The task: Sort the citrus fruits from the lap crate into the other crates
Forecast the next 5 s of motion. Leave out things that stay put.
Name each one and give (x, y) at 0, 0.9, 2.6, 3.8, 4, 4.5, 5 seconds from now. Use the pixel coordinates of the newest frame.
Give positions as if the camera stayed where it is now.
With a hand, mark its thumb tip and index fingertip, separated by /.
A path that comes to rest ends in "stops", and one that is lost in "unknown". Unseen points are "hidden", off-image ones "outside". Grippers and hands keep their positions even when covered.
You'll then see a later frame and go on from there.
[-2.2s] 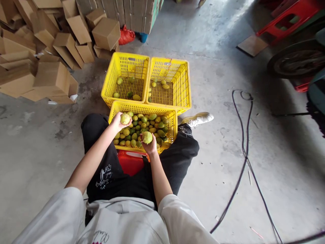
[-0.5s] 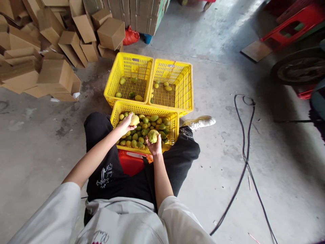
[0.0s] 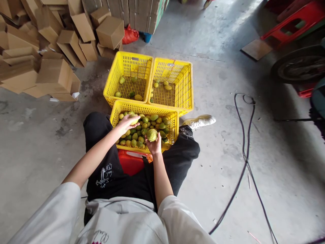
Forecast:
left hand: (142, 116)/(136, 116) (135, 110)/(134, 114) (138, 115)/(134, 117) stops

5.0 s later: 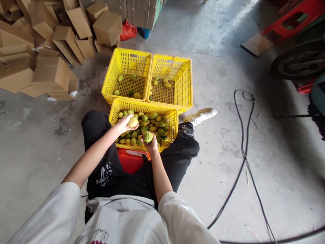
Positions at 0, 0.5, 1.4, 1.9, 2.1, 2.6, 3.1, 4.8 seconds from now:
left hand: (134, 115)/(136, 118) (139, 118)/(135, 118) (138, 116)/(135, 116) (134, 115)/(136, 117) (136, 113)/(136, 117) (138, 118)/(136, 119) (134, 113)/(134, 116) (133, 113)/(130, 114)

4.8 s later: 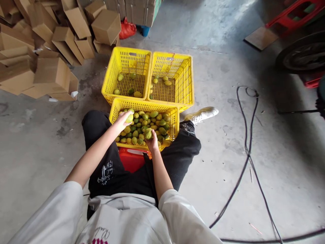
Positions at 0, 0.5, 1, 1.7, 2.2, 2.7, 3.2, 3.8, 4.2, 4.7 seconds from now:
left hand: (133, 112)/(130, 113) (123, 107)/(127, 110) (133, 110)/(129, 111) (132, 110)/(132, 112) (135, 114)/(132, 114) (134, 112)/(133, 114) (135, 112)/(131, 113) (130, 113)/(133, 114) (138, 116)/(136, 116) (134, 116)/(135, 117)

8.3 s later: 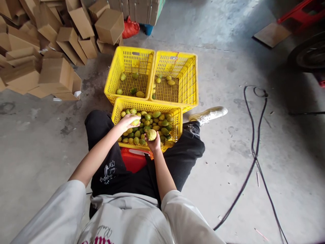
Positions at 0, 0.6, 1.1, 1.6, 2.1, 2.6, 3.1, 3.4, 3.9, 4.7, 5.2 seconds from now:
left hand: (142, 118)/(138, 117) (142, 117)/(139, 118) (140, 115)/(140, 118) (142, 115)/(139, 117) (137, 114)/(141, 118) (140, 114)/(141, 118) (139, 114)/(138, 116) (134, 115)/(138, 117) (137, 114)/(136, 117) (141, 115)/(138, 116) (136, 114)/(138, 115)

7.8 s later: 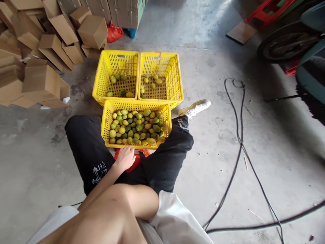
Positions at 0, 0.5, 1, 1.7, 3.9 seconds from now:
left hand: (135, 155)/(135, 150) (136, 155)/(137, 150) (130, 146)/(130, 146) (134, 145)/(132, 139) (131, 130)/(132, 132)

